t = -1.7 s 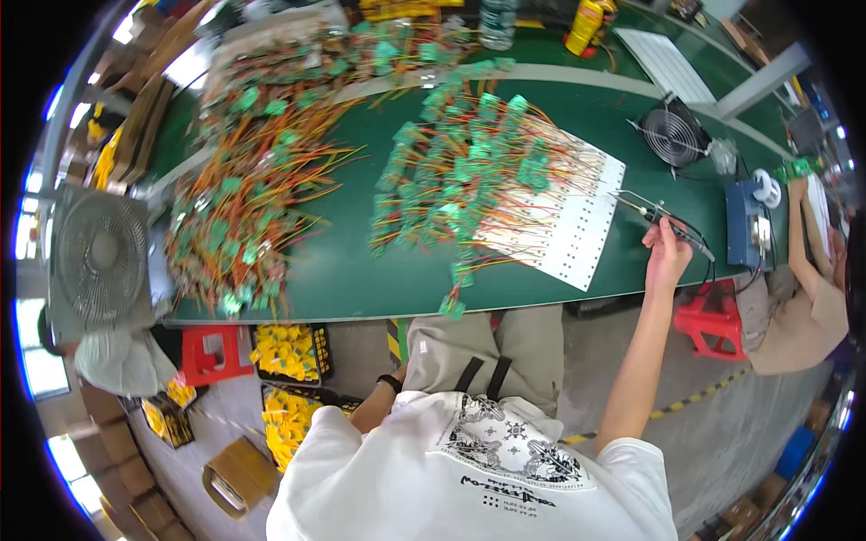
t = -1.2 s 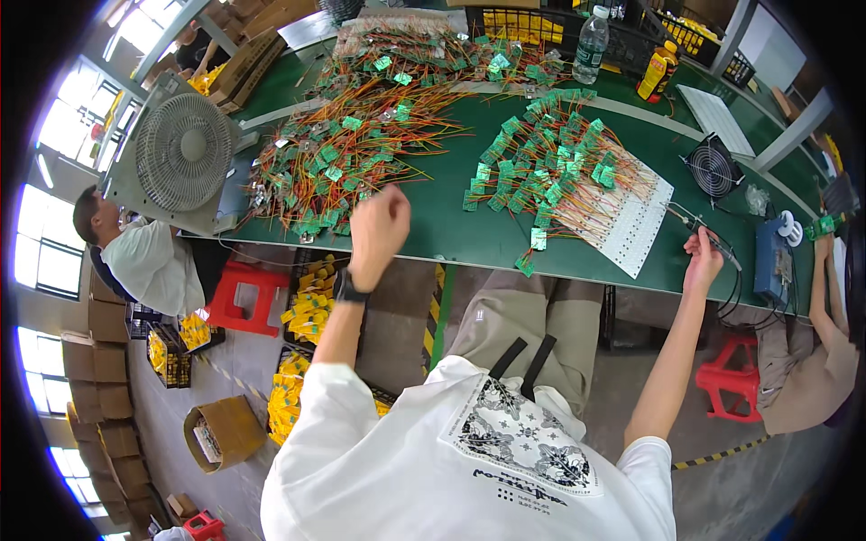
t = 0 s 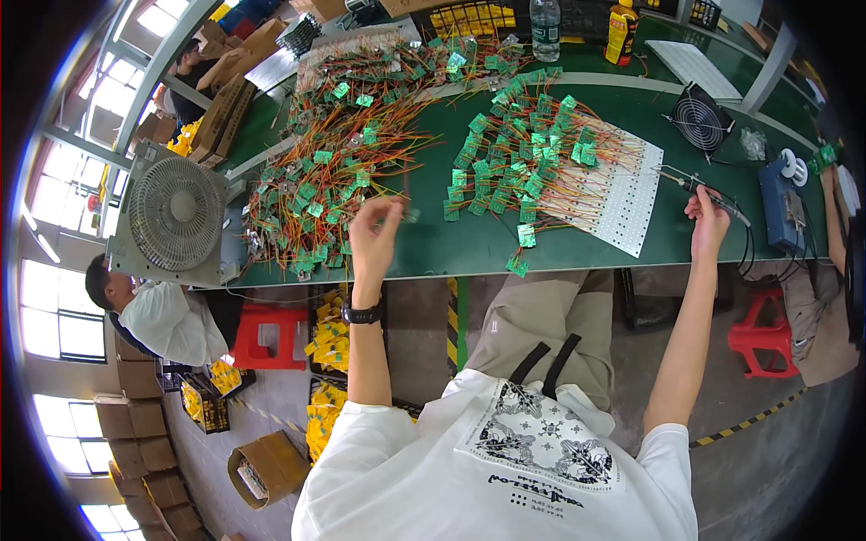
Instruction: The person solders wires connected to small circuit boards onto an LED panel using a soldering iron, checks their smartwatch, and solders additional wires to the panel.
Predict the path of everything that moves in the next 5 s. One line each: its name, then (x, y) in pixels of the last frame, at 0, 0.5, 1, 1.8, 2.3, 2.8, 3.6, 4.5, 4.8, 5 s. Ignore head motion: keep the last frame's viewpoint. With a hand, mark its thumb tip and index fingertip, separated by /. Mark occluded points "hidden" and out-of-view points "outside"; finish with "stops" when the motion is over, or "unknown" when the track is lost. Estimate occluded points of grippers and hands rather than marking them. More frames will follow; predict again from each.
soldering iron: (704, 191) (706, 188) (711, 195) (706, 202) (705, 202) (704, 199) (692, 204) stops
small green circuit board with wires: (410, 215) (420, 247) (423, 232) hidden hidden hidden hidden hidden hidden hidden
left hand: (400, 207)/(398, 208) (421, 232)/(414, 219) (399, 200)/(415, 199) (630, 146)/(626, 156) (644, 155)/(646, 159) (625, 182)/(620, 182) (623, 182)/(619, 181) (636, 192)/(632, 186) (629, 187)/(625, 181) (625, 181)/(621, 176)
right hand: (701, 187)/(698, 184) (702, 190)/(699, 188) (704, 190)/(701, 188) (702, 197)/(700, 195) (705, 199)/(703, 197) (704, 197)/(701, 194) (691, 201)/(691, 197) stops

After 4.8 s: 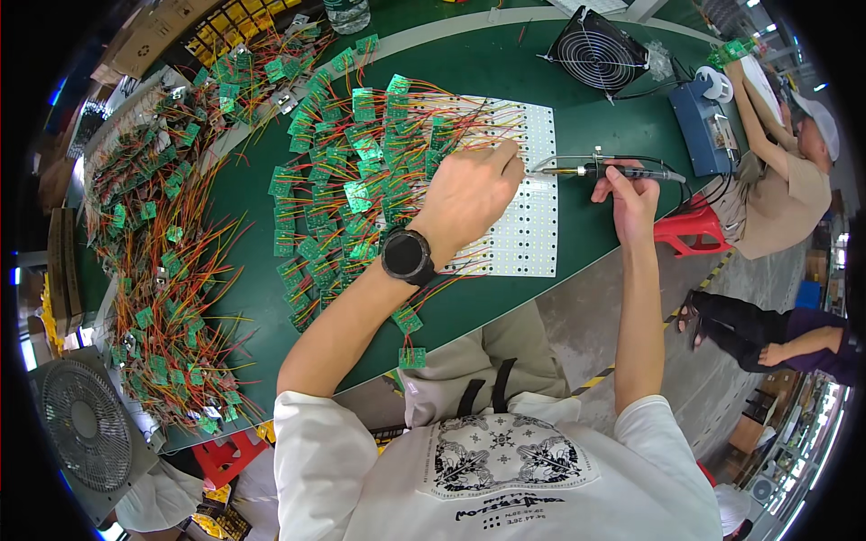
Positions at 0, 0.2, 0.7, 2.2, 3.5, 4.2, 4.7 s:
soldering iron: (609, 170) (606, 170) (609, 168) (603, 172) (609, 166) (609, 158) (618, 148)
left hand: (517, 180)/(510, 175) (510, 174)/(502, 169) (525, 178)/(514, 171) (510, 176)/(503, 171) (520, 175)/(520, 158) (544, 287)/(531, 231) unknown
right hand: (609, 169)/(604, 159) (608, 170)/(603, 158) (612, 167)/(605, 156) (602, 172)/(598, 160) (605, 166)/(600, 155) (599, 158)/(595, 151) (604, 143)/(602, 137)

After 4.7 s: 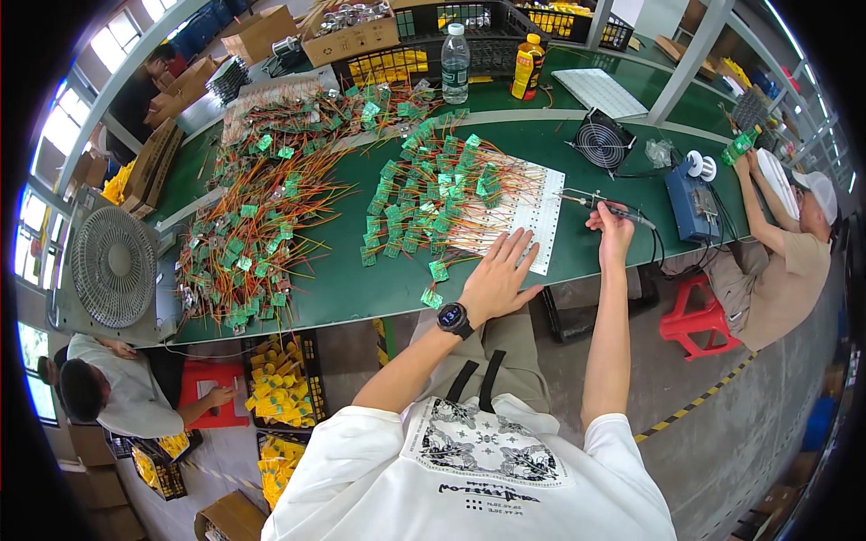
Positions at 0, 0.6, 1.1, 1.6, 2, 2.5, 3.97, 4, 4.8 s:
soldering iron: (609, 207) (582, 167) (577, 170) (570, 170) stops
right hand: (600, 204)/(600, 202) (590, 166)/(584, 165) (587, 168)/(581, 181) (454, 337)/(469, 313) (455, 334)/(467, 313) (460, 336)/(462, 309) (458, 334)/(459, 312) (458, 334)/(459, 312) (459, 341)/(459, 317)

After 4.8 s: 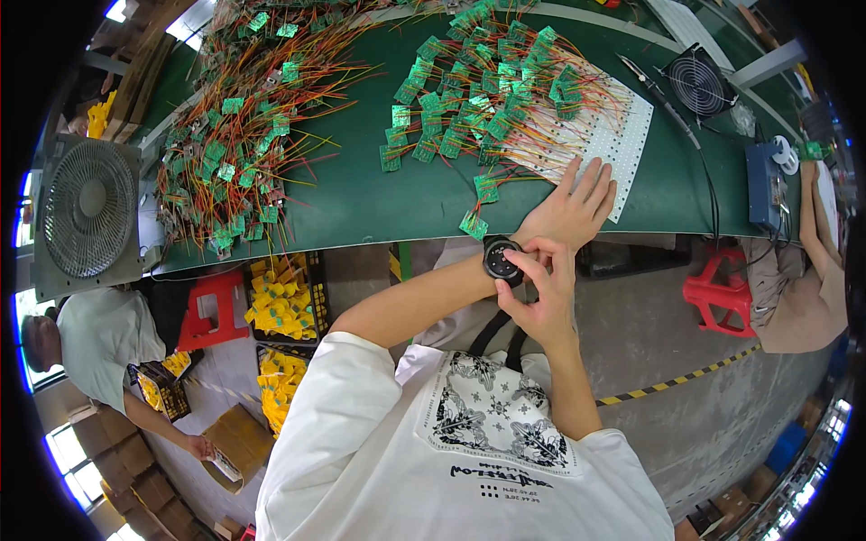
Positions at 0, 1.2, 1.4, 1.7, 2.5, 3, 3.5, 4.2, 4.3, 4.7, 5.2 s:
soldering iron: (662, 100) (662, 100) (662, 100) (668, 97) (675, 98) (680, 106) (680, 110) (679, 112) (681, 115) (675, 109) (663, 104)
small green circuit board with wires: hidden hidden hidden hidden (268, 131) (264, 135) (302, 141) (340, 181) (358, 187) (455, 166) hidden
left hand: (587, 218)/(609, 180) (579, 233)/(609, 184) (578, 229)/(608, 181) (578, 230)/(609, 183) (278, 126)/(267, 131) (273, 136)/(261, 124) (292, 137)/(290, 124) (358, 169)/(353, 165) (356, 162)/(356, 159) (456, 135)/(460, 135) (598, 189)/(611, 182)
right hand: (502, 282)/(508, 253) (676, 133)/(661, 129) (670, 102)/(659, 103) (673, 99)/(657, 99) (680, 105)/(663, 101) (682, 106)/(667, 108) (673, 102)/(668, 107) (673, 102)/(670, 106) (673, 102)/(668, 105) (678, 110)/(663, 110) (668, 102)/(661, 105)

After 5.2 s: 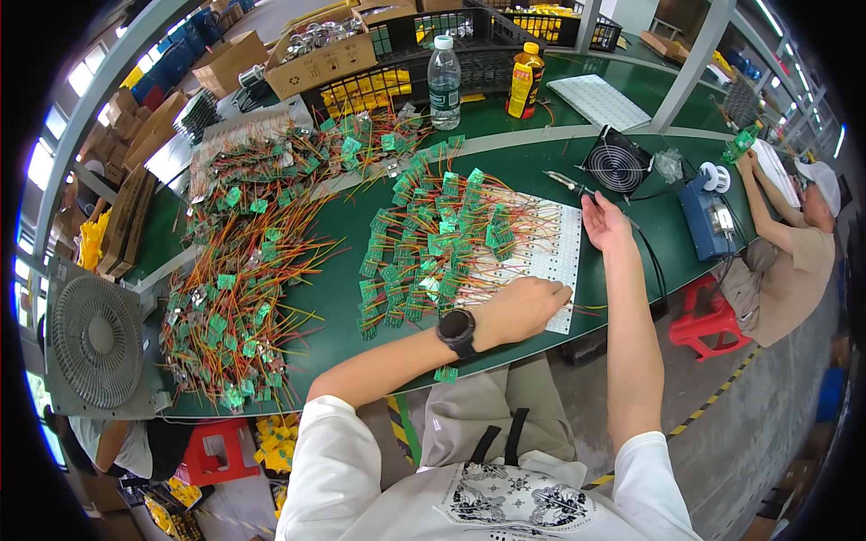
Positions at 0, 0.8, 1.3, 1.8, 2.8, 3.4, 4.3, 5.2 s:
left hand: (546, 308)/(556, 298) (557, 296)/(559, 287) stops
right hand: (596, 190)/(591, 194) (529, 298)/(537, 282) (473, 339)/(491, 316) (473, 337)/(483, 309) (475, 337)/(482, 309) (473, 342)/(486, 318) (478, 343)/(482, 317) (476, 342)/(473, 312)

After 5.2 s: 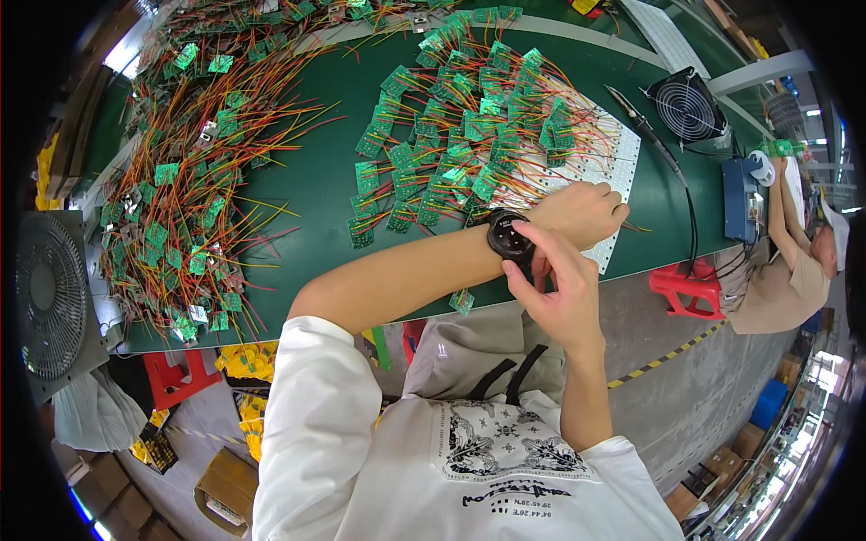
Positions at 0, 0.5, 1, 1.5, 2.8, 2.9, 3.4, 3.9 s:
soldering iron: (644, 128) (644, 128) (644, 128) (668, 138) (674, 196) stops
left hand: (600, 223)/(605, 213) (600, 222)/(605, 212) (609, 214)/(605, 208) (615, 211)/(610, 207) (587, 185)/(590, 180) (587, 186)/(591, 180) (596, 185)/(602, 182) (592, 187)/(590, 182)
right hand: (510, 266)/(516, 228) (515, 262)/(535, 220) (675, 156)/(657, 153) (677, 147)/(667, 148) (670, 193)/(663, 189) (672, 195)/(666, 190) (672, 199)/(665, 193) (669, 201)/(662, 192)

